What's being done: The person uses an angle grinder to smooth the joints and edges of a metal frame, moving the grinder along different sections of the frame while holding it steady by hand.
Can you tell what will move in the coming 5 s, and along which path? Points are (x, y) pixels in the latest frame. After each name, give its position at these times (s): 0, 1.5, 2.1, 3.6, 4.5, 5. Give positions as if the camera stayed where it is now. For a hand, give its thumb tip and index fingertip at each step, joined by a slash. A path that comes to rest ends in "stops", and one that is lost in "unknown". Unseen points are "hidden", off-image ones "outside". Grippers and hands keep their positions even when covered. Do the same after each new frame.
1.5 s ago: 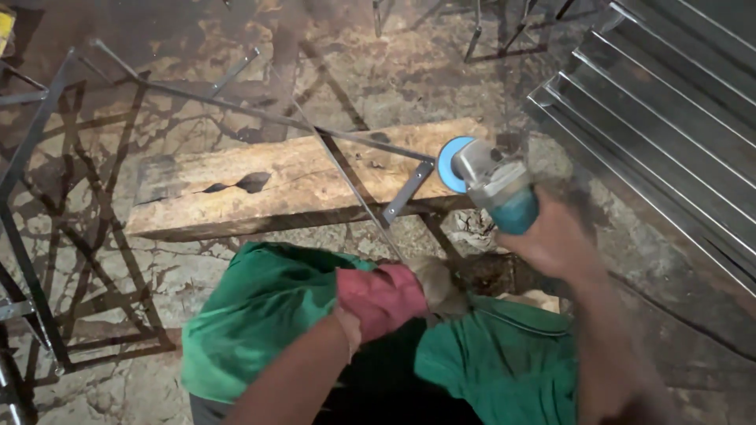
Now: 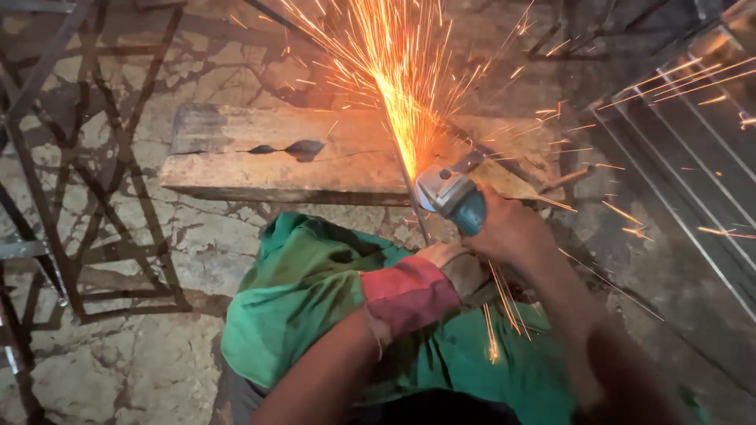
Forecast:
teal angle grinder: (451, 198) (610, 171) hidden (488, 182) (484, 198) (491, 200)
welded flat-bar metal frame: (396, 136) (492, 93) (533, 132) (528, 179) (549, 185) (560, 194)
left hand: (494, 290)/(486, 283) (566, 189)/(556, 186) (579, 211)/(576, 200) (524, 198)/(521, 176) (523, 192)/(529, 182) (528, 197)/(538, 186)
right hand: (468, 242)/(484, 191) (587, 228)/(649, 177) (493, 221)/(508, 188) (487, 205)/(509, 171) (496, 219)/(505, 184) (492, 212)/(500, 193)

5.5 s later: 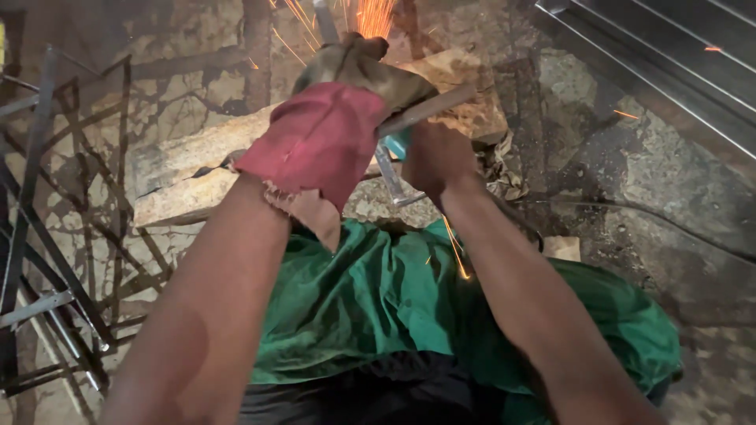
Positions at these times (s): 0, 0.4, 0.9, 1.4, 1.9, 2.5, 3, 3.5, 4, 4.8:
teal angle grinder: (397, 142) (396, 144) (390, 138) (390, 134) (394, 137) (383, 135) (398, 114) (380, 131) (386, 126) (396, 126)
welded flat-bar metal frame: (387, 125) (387, 125) (361, 126) (359, 119) (352, 120) (337, 116) (350, 118) (339, 122) (358, 113) (379, 119)
left hand: (338, 145)/(343, 124) (330, 142)/(335, 116) (340, 148)/(344, 114) (322, 153)/(328, 114) (323, 124)/(330, 120) (321, 140)/(326, 107) (308, 213)/(315, 152) (309, 209)/(317, 130) (307, 204)/(317, 130) (313, 199)/(323, 129)
right hand: (418, 154)/(422, 134) (420, 155)/(425, 128) (410, 160)/(416, 120) (408, 160)/(418, 123) (402, 169)/(418, 126) (389, 163)/(409, 130) (392, 153)/(409, 101) (400, 158)/(406, 111) (416, 149)/(419, 114) (415, 152)/(423, 112)

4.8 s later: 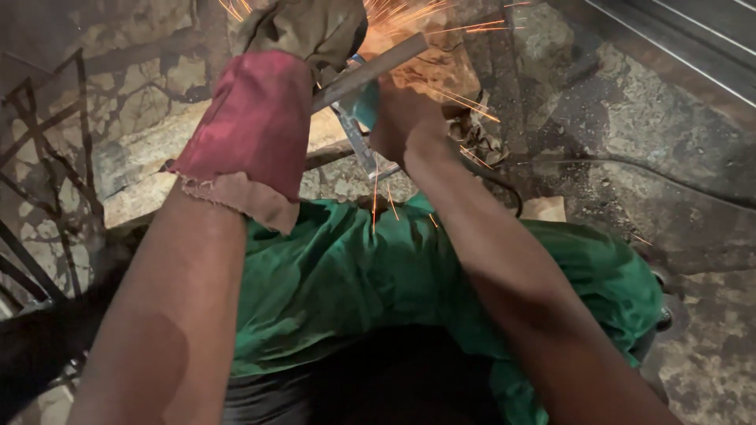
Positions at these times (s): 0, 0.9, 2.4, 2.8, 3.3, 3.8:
teal angle grinder: (363, 102) (377, 100) (359, 108) (367, 106) (352, 105) (341, 105)
welded flat-bar metal frame: (331, 94) (342, 104) (318, 101) (319, 110) (305, 103) hidden
left hand: (266, 191)/(268, 111) (271, 190)/(275, 112) (278, 186)/(285, 113) (277, 186)/(284, 113) (271, 189)/(278, 107) unknown
right hand: (386, 128)/(391, 83) (401, 127)/(404, 94) (387, 137)/(390, 95) (384, 132)/(391, 94) (371, 134)/(376, 93) (351, 137)/(357, 73)

